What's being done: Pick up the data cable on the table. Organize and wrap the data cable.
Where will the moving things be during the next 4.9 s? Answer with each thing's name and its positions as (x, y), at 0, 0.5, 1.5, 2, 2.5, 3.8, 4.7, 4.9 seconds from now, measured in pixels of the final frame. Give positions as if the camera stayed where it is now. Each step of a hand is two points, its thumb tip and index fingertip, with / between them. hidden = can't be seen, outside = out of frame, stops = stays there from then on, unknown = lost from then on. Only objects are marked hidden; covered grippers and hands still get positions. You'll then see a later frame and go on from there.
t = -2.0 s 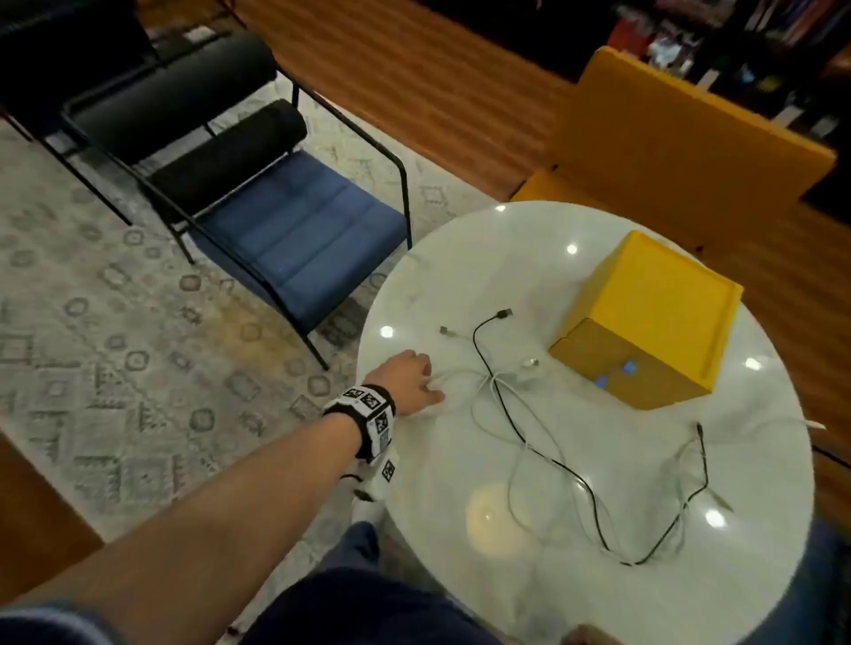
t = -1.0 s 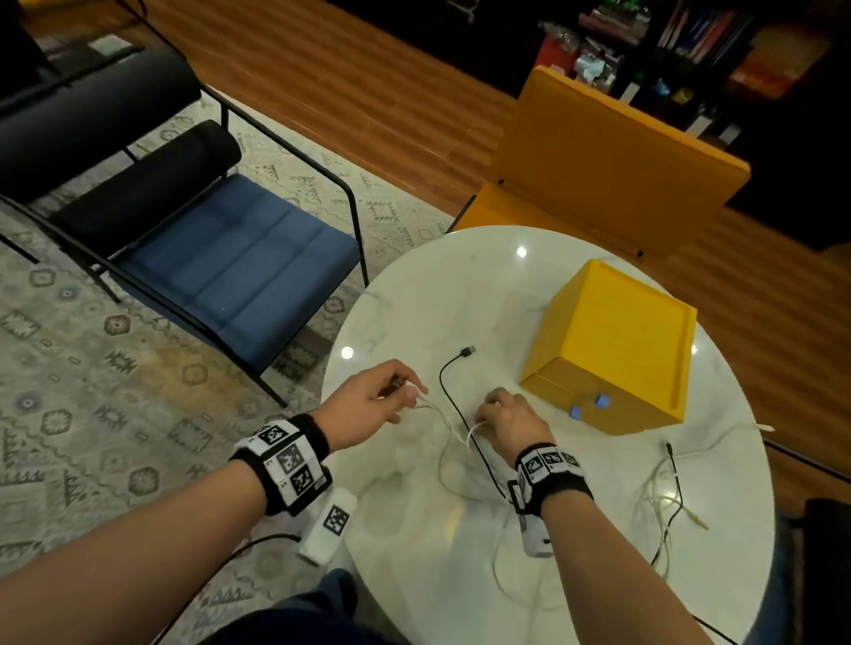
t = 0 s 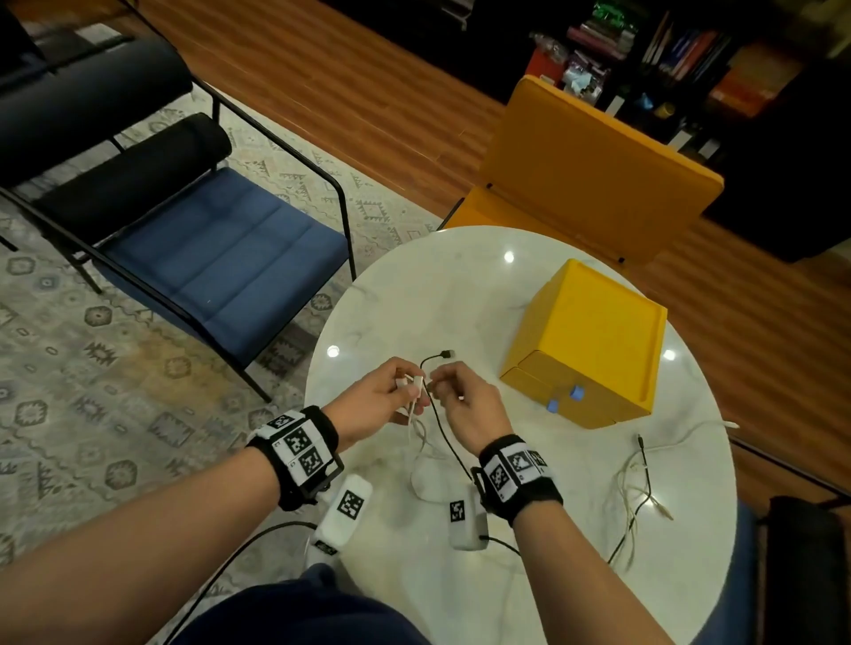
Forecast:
bunch of white and black data cables: (439, 446) (395, 459) (380, 464) (456, 435) (541, 457) (584, 565) (599, 409) (653, 374)
left hand: (415, 386)/(421, 380) (370, 409)/(383, 398) (356, 410)/(368, 415) (389, 361)/(401, 360) (568, 321)/(561, 362) (687, 378)/(662, 424) (337, 174)/(399, 229) (271, 148)/(340, 205)
right hand: (444, 384)/(433, 379) (387, 428)/(392, 443) (411, 365)/(429, 367) (488, 356)/(488, 349) (583, 400)/(558, 409) (587, 483)/(656, 441) (818, 530)/(809, 538) outside

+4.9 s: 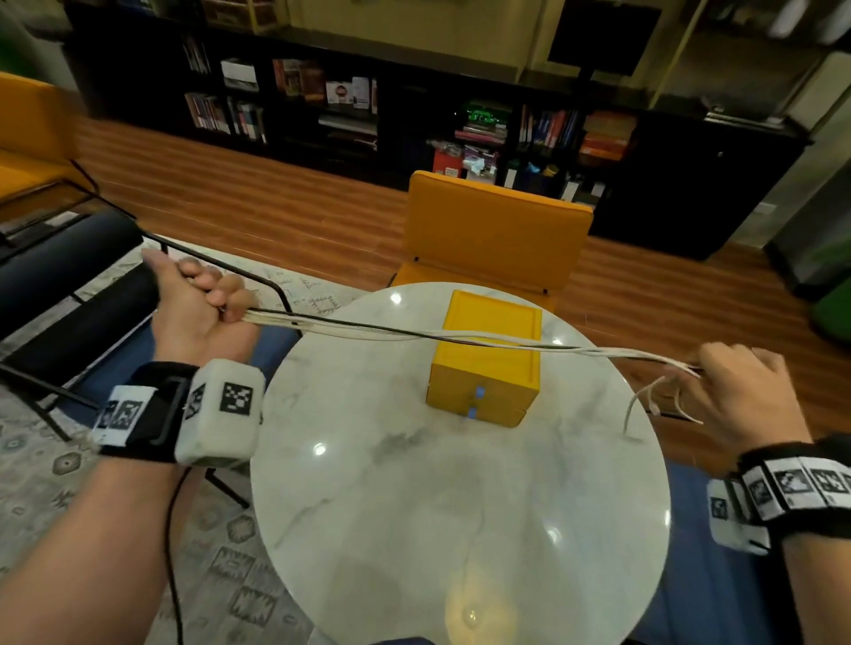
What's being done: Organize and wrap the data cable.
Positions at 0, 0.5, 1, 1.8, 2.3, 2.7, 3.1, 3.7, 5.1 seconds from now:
bunch of white and black data cables: (465, 339) (437, 353) (404, 441) (454, 390) (461, 308) (429, 315) (423, 387) (482, 372) (441, 401)
left hand: (145, 247)/(191, 268) (103, 247)/(147, 275) (331, 288)/(359, 322) (434, 394)/(424, 417) (442, 310)/(466, 330) (459, 295)/(468, 334) (367, 251)/(390, 283) (500, 320)/(491, 397) (466, 310)/(452, 346)
right hand: (669, 364)/(705, 386) (653, 384)/(655, 372) (383, 410)/(381, 402) (470, 407)/(463, 394) (496, 324)/(487, 326) (460, 372)/(449, 334) (446, 456)/(432, 446) (528, 322)/(522, 322) (508, 451)/(487, 432)

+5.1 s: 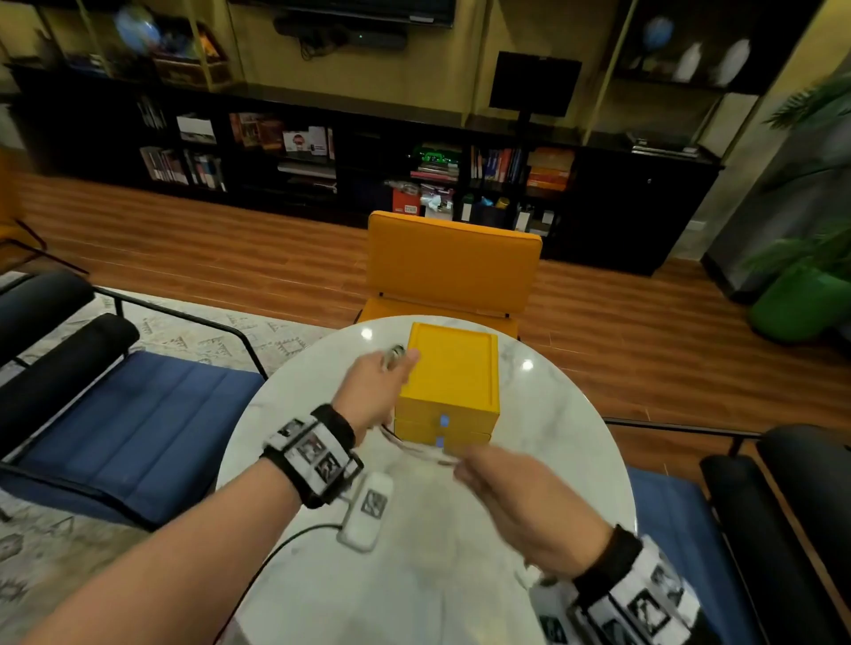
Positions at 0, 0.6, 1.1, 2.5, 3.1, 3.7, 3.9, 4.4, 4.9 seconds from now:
bunch of white and black data cables: (396, 432) (447, 389) (419, 383) (436, 440) (408, 441) (440, 477) (431, 476) (423, 519) (424, 503)
left hand: (415, 342)/(405, 379) (472, 384)/(462, 406) (424, 346)/(440, 375) (449, 405)/(459, 449) (408, 400)/(419, 415) (443, 409)/(454, 469) (474, 461)/(458, 472) (454, 532)/(446, 524) (412, 537)/(409, 533)
right hand: (458, 473)/(439, 457) (480, 374)/(469, 356) (433, 452)/(426, 392) (490, 411)/(493, 385) (432, 505)/(410, 464) (450, 431)/(454, 431) (442, 437)/(449, 433) (464, 514)/(436, 464) (448, 508)/(447, 505)

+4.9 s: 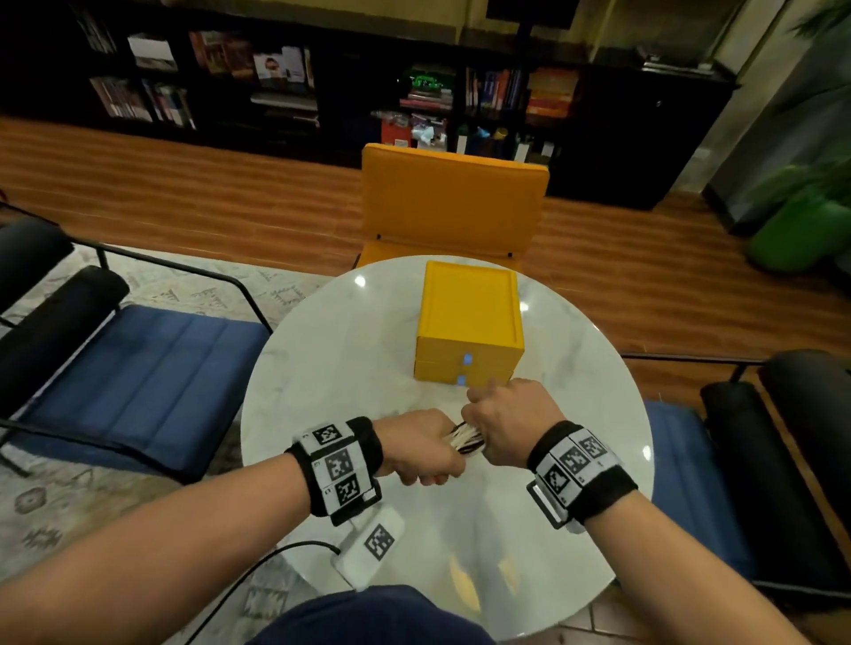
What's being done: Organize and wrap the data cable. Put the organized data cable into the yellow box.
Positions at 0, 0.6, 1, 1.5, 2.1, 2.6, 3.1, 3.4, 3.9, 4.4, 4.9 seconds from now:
bunch of white and black data cables: (464, 438) (455, 434) (461, 433) (487, 415) (546, 432) (449, 388) (442, 408) (442, 412) (443, 398) hidden hidden
left hand: (455, 470)/(453, 466) (429, 429)/(439, 420) (443, 414)/(463, 396) (474, 417)/(484, 388) (466, 377)/(468, 385) (463, 428)/(466, 438) (453, 436)/(459, 440) (455, 438)/(459, 449) (437, 354)/(447, 334) (441, 352)/(449, 332) (434, 356)/(448, 333)
right hand: (488, 442)/(487, 438) (430, 429)/(425, 416) (458, 401)/(443, 414) (488, 414)/(479, 397) (557, 443)/(547, 413) (462, 396)/(446, 370) (449, 422)/(440, 393) (456, 427)/(447, 403) (467, 418)/(463, 423) (463, 416)/(449, 390) (466, 414)/(466, 377)

